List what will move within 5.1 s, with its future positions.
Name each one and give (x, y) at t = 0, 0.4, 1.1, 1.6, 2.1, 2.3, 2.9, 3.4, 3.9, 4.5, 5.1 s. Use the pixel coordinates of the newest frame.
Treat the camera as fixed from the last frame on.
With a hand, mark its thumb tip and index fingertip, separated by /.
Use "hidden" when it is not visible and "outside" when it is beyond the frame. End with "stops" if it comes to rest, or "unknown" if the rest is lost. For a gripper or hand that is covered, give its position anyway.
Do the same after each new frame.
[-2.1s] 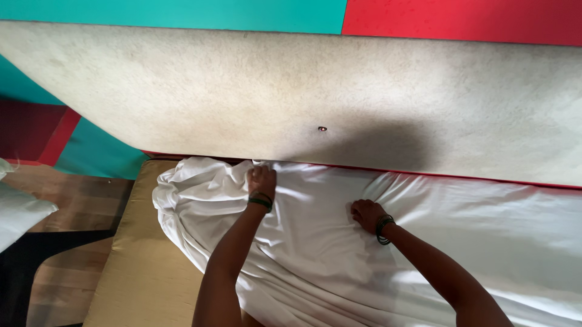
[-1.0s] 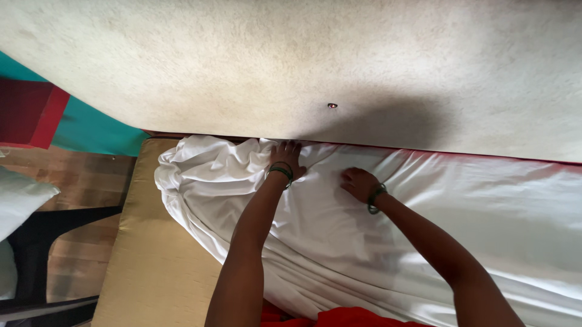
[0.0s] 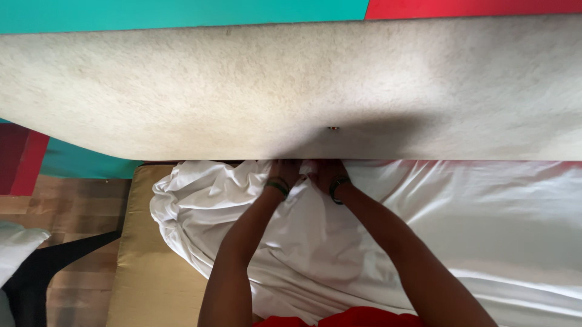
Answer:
white bed sheet: (377, 243) (376, 241) (374, 242) (369, 245) (367, 249) (367, 249) (371, 249) (384, 249) (384, 256) (379, 255) (359, 257)
left hand: (305, 178)/(304, 158) (309, 178)/(306, 161) (303, 172)/(302, 156) (305, 171)/(301, 158) (300, 174)/(300, 159) (300, 176)/(299, 162) (307, 200)/(304, 178) (326, 228)/(317, 198) (316, 237)/(312, 202) (286, 211)/(283, 184) (269, 214)/(265, 185)
right hand: (310, 176)/(310, 162) (312, 180)/(312, 165) (354, 176)/(361, 157) (364, 174)/(366, 157) (383, 178)/(396, 161) (375, 171)/(397, 154) (379, 173)/(395, 153) (343, 179)/(354, 159) (342, 182)/(352, 159) (347, 186)/(354, 165) (294, 198)/(308, 175)

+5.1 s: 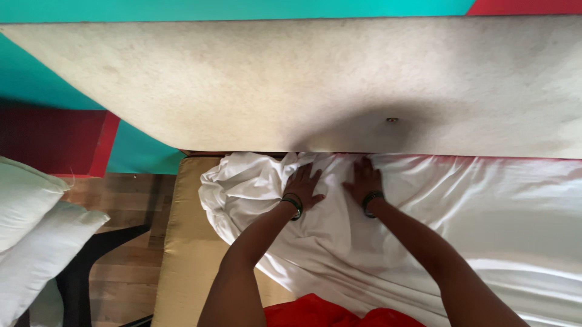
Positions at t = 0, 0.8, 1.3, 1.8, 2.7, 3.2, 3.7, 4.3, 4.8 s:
white bed sheet: (414, 241) (409, 237) (409, 236) (407, 237) (409, 235) (408, 231) (407, 230) (405, 231) (407, 238)
left hand: (323, 197)/(319, 170) (281, 170)/(278, 159) (250, 154)/(251, 150) (292, 176)/(292, 164) (288, 176)/(290, 157) (297, 175)/(294, 155) (296, 168)/(291, 155) (290, 169)/(288, 151) (286, 172)/(288, 153)
right hand: (344, 184)/(358, 162) (288, 253)/(290, 230) (275, 254)/(275, 247) (297, 198)/(300, 185) (305, 179)/(305, 160) (298, 175)/(305, 155) (296, 169)/(303, 152) (294, 171)/(299, 161) (289, 183)/(292, 162)

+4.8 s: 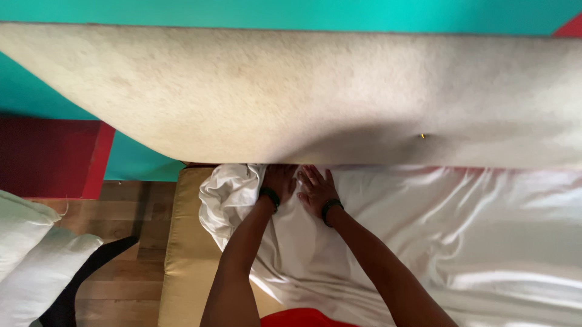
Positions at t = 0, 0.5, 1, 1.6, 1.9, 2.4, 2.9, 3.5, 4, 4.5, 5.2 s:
white bed sheet: (423, 250) (426, 251) (421, 258) (425, 256) (422, 247) (428, 249) (429, 248) (424, 251) (428, 251) (432, 249) (444, 249)
left hand: (295, 182)/(296, 163) (286, 181)/(287, 173) (338, 215)/(334, 190) (347, 197)/(337, 187) (384, 173)/(372, 170) (386, 166)/(378, 166) (397, 167)/(388, 166) (415, 168)/(409, 171) (387, 163)/(373, 163) (376, 162)/(364, 159) (407, 215)/(401, 200)
right hand: (299, 194)/(301, 172) (308, 231)/(309, 207) (362, 217)/(381, 198) (407, 225)/(401, 202) (452, 184)/(457, 182) (466, 185)/(469, 188) (454, 189)/(457, 190) (468, 179)/(470, 181) (458, 184)/(460, 180) (419, 194)/(416, 187) (429, 242)/(431, 224)

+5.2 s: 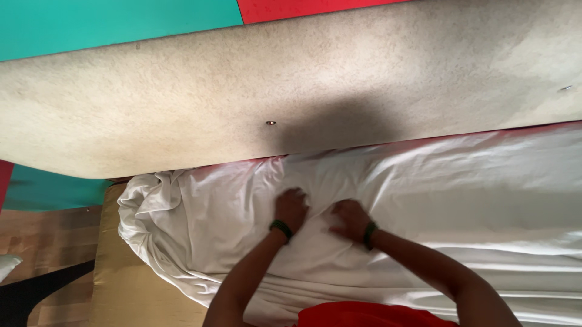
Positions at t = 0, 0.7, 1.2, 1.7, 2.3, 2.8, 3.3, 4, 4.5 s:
white bed sheet: (346, 234) (350, 234) (351, 235) (339, 234) (333, 233) stops
left hand: (309, 207)/(305, 193) (351, 259)/(345, 254) (351, 280)/(351, 274) (358, 172)/(359, 161) (351, 164)/(352, 158) (356, 174)/(350, 152) (372, 178)/(359, 152) (327, 173)/(311, 152) (317, 172)/(309, 154)
right hand: (331, 229)/(333, 212) (361, 235)/(366, 232) (355, 192)/(356, 179) (364, 169)/(373, 151) (355, 157)/(363, 149) (370, 158)/(373, 155) (366, 164)/(374, 153) (348, 165)/(352, 155) (338, 169)/(348, 154)

